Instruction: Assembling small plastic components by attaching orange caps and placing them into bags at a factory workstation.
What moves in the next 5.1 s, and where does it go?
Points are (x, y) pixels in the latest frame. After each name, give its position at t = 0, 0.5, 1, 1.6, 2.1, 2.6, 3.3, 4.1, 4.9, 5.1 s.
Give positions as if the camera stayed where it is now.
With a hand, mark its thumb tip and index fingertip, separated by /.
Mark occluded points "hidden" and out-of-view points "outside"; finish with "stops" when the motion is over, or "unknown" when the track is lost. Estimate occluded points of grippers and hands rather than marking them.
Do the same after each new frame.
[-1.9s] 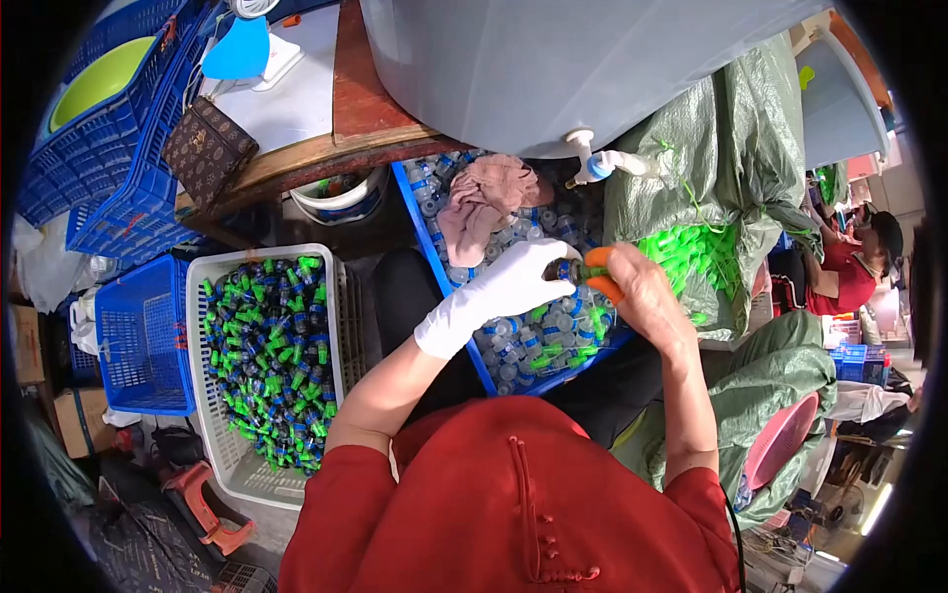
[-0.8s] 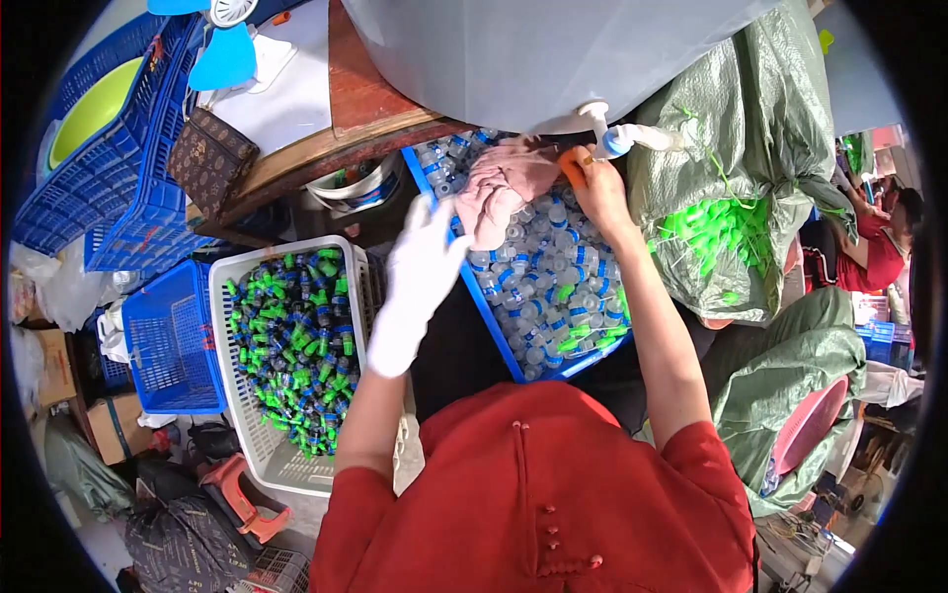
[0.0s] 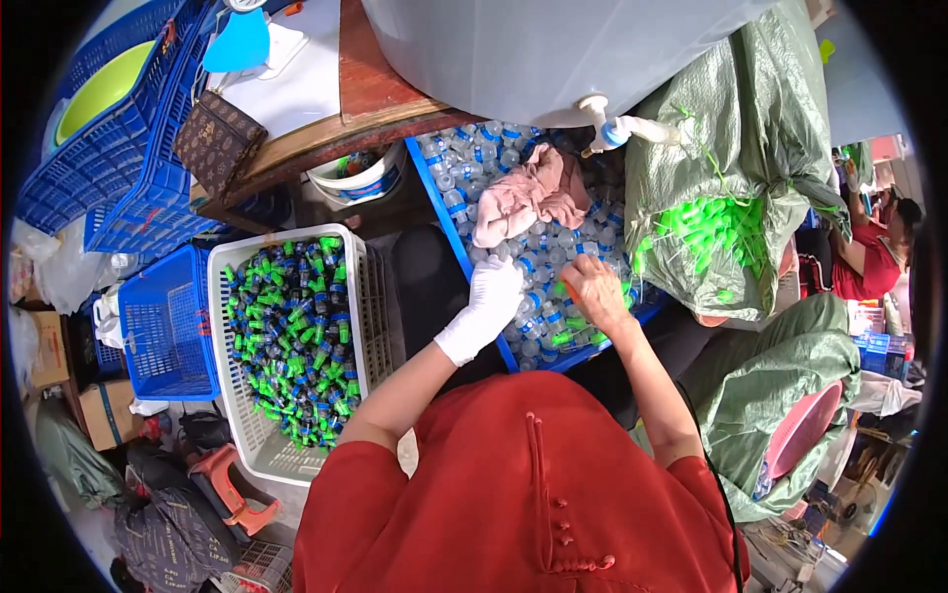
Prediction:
small blue-labelled bottle: hidden hidden hidden (576, 161) (576, 164) (573, 165) (582, 206) (586, 253) hidden hidden
green applicator cap: hidden (582, 267) (676, 226) (710, 154) (675, 146) (672, 149) (651, 170) (610, 256) hidden hidden
left hand: (515, 285)/(511, 276) (544, 250)/(533, 239) (536, 291)/(532, 273) (585, 172)/(574, 144) (590, 178)/(581, 149) (586, 179)/(577, 151) (592, 224)/(586, 196) (590, 267)/(597, 234) (510, 283)/(505, 265) (532, 258)/(525, 246)
right hand: (572, 284)/(565, 276) (580, 278)/(582, 265) (665, 236)/(664, 216) (689, 158)/(696, 133) (663, 157)/(664, 137) (662, 158)/(667, 134) (638, 180)/(638, 147) (612, 267)/(618, 251) (686, 234)/(698, 217) (696, 239)/(708, 226)

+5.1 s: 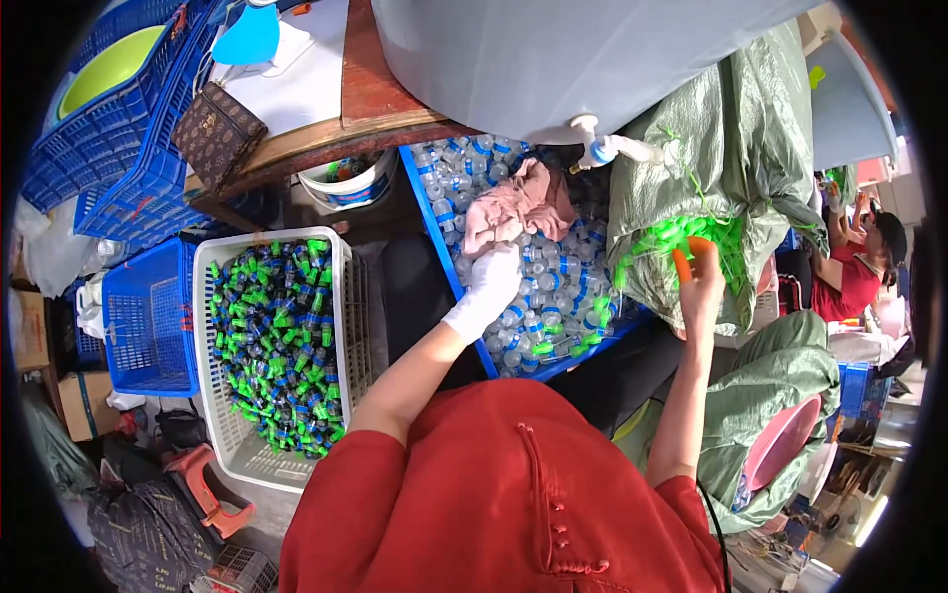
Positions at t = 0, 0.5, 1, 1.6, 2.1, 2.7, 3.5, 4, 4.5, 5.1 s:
small blue-labelled bottle: hidden (564, 182) (565, 179) (561, 184) (580, 225) (583, 262) (575, 279) (527, 286) hidden hidden
green applicator cap: hidden (684, 200) (654, 161) (679, 167) (618, 205) (619, 253) (596, 285) (552, 288) hidden hidden
left hand: (517, 271)/(510, 259) (567, 204)/(564, 171) (576, 195)/(571, 168) (570, 199)/(561, 171) (586, 244)/(585, 213) (592, 281)/(598, 245) (569, 292)/(582, 264) (525, 301)/(533, 273) (580, 275)/(581, 263) (533, 213)/(540, 201)
right hand: (677, 256)/(689, 244) (672, 211)/(681, 189) (645, 174)/(648, 159) (668, 173)/(674, 151) (617, 213)/(620, 185) (607, 276)/(613, 254) (585, 295)/(599, 278) (575, 300)/(581, 276) (686, 274)/(702, 277) (679, 285)/(696, 280)

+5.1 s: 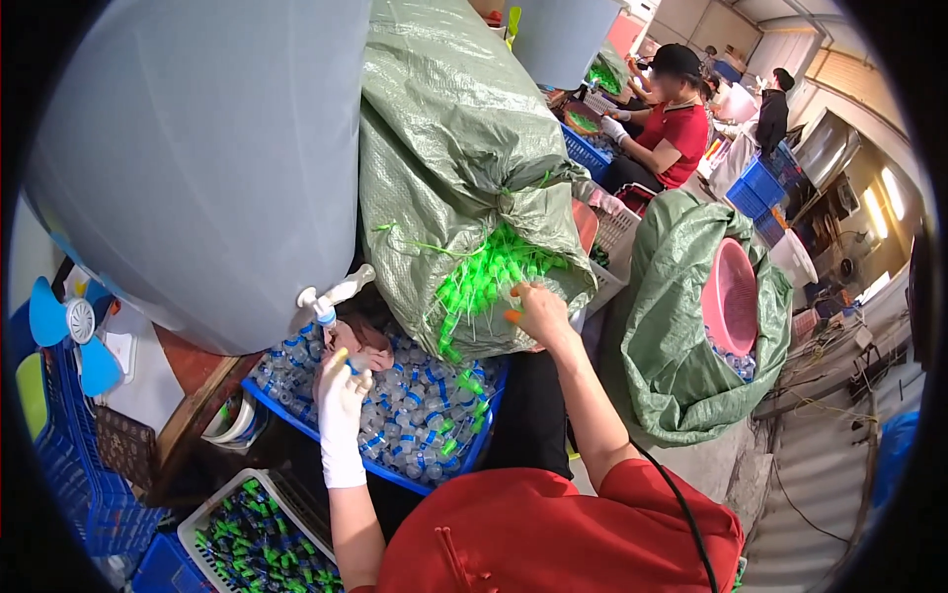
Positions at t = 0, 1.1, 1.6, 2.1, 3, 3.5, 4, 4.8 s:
small blue-labelled bottle: (355, 365) (354, 340) (349, 335) (344, 335) (349, 354) (383, 372) (381, 391) (282, 527)
green applicator cap: hidden (441, 284) (385, 273) (380, 270) (404, 326) (404, 363) (399, 383) (296, 519)
left hand: (350, 369)/(351, 354) (332, 355)/(339, 331) (327, 347)/(336, 325) (322, 346)/(329, 327) (327, 353)/(336, 336) (370, 359)/(390, 361) (373, 381)/(389, 384) (266, 519)/(269, 521)
right hand: (506, 313)/(518, 296) (431, 305)/(422, 271) (381, 287)/(366, 261) (377, 286)/(366, 258) (406, 339)/(396, 320) (404, 380)/(397, 357) (394, 391)/(393, 373) (464, 340)/(454, 326)

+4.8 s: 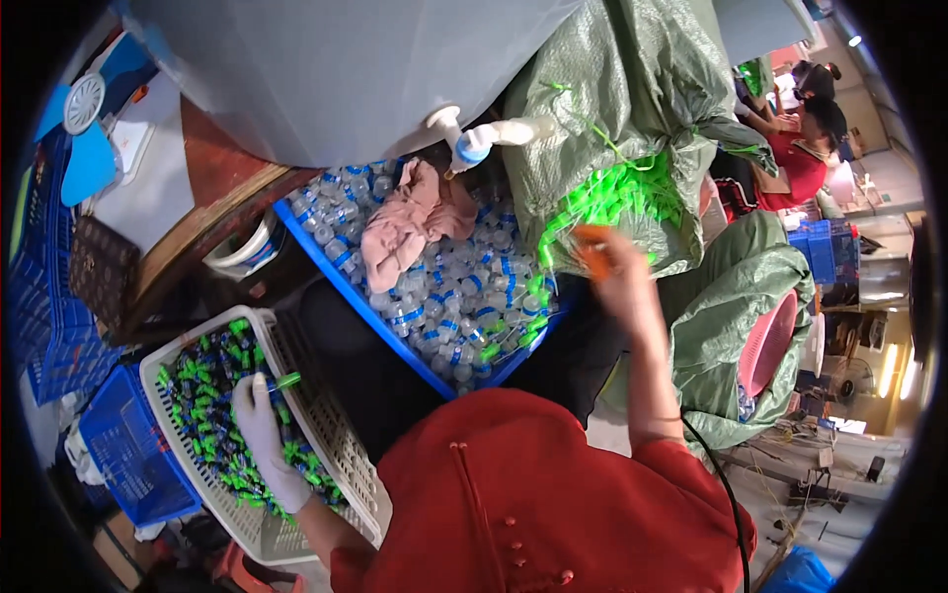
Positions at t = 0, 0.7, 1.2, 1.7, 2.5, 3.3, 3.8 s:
small blue-labelled bottle: hidden hidden (452, 180) (453, 181) (443, 200) (481, 264) (486, 286)
green applicator cap: hidden (668, 245) (605, 141) (562, 131) (542, 201) (504, 260) (505, 285)
left hand: (254, 375)/(255, 375) (483, 274)/(476, 255) (463, 192)/(442, 156) (466, 192)/(452, 164) (459, 215)/(443, 179) (483, 282)/(479, 242) (475, 281)/(473, 277)
right hand: (584, 251)/(580, 231) (661, 255)/(664, 231) (588, 151)/(594, 103) (549, 143)/(549, 106) (535, 216)/(535, 190) (508, 270)/(514, 251) (520, 294)/(523, 273)

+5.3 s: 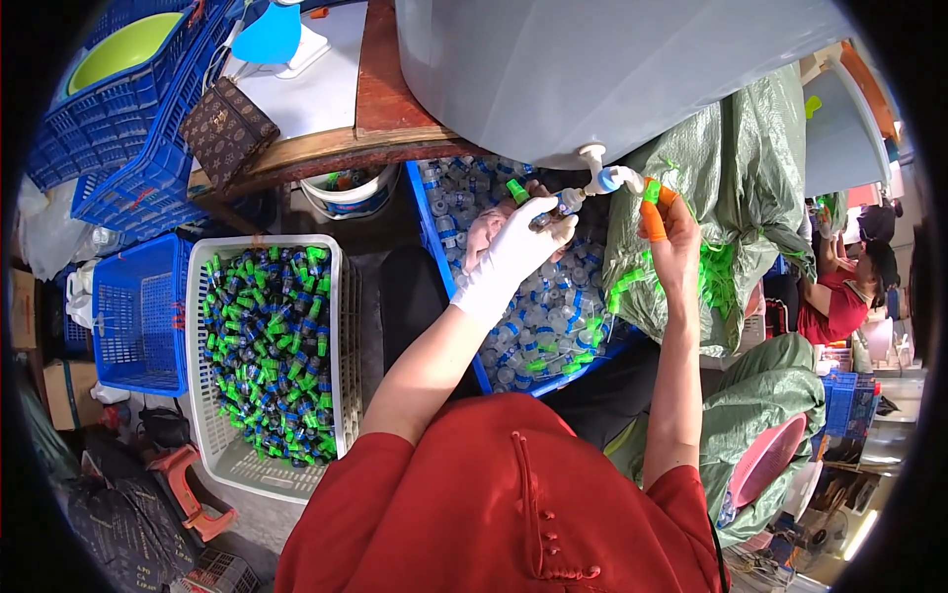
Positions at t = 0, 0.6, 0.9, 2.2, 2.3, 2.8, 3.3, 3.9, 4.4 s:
small blue-labelled bottle: (527, 206) (523, 225) (537, 241) (537, 264) (535, 265) hidden hidden hidden hidden
green applicator cap: (517, 191) (513, 213) (530, 224) (541, 245) (537, 245) hidden hidden hidden hidden
small blue-labelled bottle: (564, 205) (558, 231) (565, 254) (567, 275) (564, 278) (301, 327) hidden hidden hidden
green applicator cap: (652, 191) (660, 219) (598, 242) (585, 281) (583, 287) (312, 313) hidden hidden hidden
green applicator cap: hidden hidden hidden hidden hidden hidden hidden (673, 191) (648, 193)
left hand: (556, 209)/(560, 202) (555, 235)/(557, 222) (564, 271)/(567, 252) (564, 277)/(566, 262) (560, 278)/(563, 263) (327, 326)/(312, 310) (537, 271)/(537, 258) (571, 211)/(569, 180) (575, 219)/(568, 190)
right hand: (644, 204)/(645, 188) (653, 225)/(658, 201) (594, 253)/(601, 228) (573, 296)/(579, 296) (574, 291)/(588, 281) (645, 283)/(642, 260) (670, 277)/(674, 256) (667, 207)/(678, 181) (642, 207)/(645, 188)

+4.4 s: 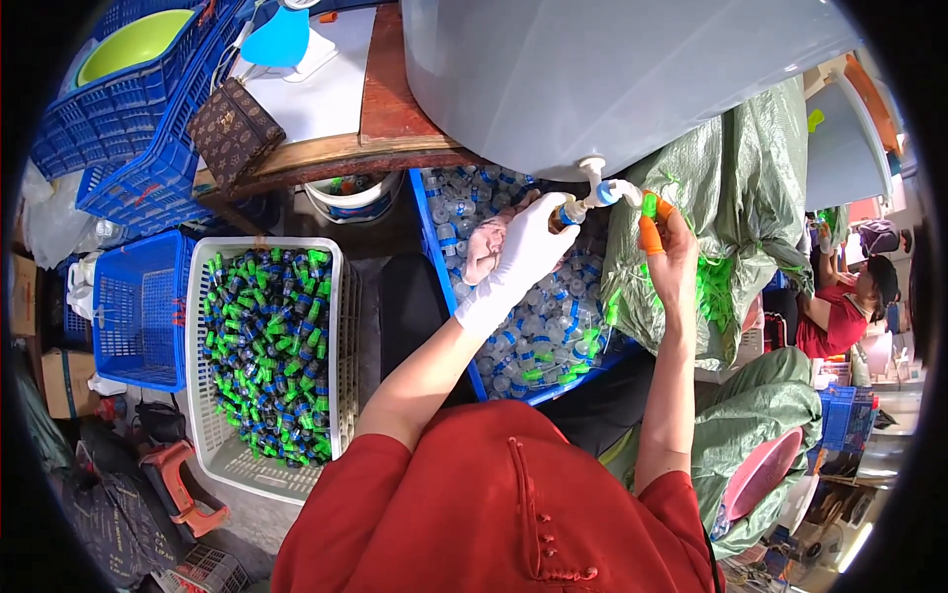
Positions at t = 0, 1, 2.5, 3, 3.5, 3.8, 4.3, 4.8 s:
small blue-labelled bottle: (566, 216) (568, 255) (551, 309) (538, 317) hidden hidden hidden hidden
green applicator cap: (649, 206) (640, 232) hidden (560, 319) hidden hidden hidden hidden
small blue-labelled bottle: hidden hidden hidden hidden hidden (527, 290) (557, 231) (567, 215)
green applicator cap: hidden hidden hidden hidden hidden hidden (628, 259) (655, 211)
left hand: (576, 230)/(569, 202) (571, 272)/(570, 238) (547, 326)/(556, 299) (536, 330)/(540, 302) (532, 306)/(519, 298) (527, 297)/(523, 279) (571, 243)/(566, 221) (573, 225)/(566, 198)
right hand: (642, 220)/(646, 202) (626, 243)/(626, 222) (556, 319)/(560, 315) (578, 329)/(590, 318) (666, 301)/(677, 299) (682, 308)/(691, 302) (617, 271)/(623, 257) (638, 222)/(646, 203)

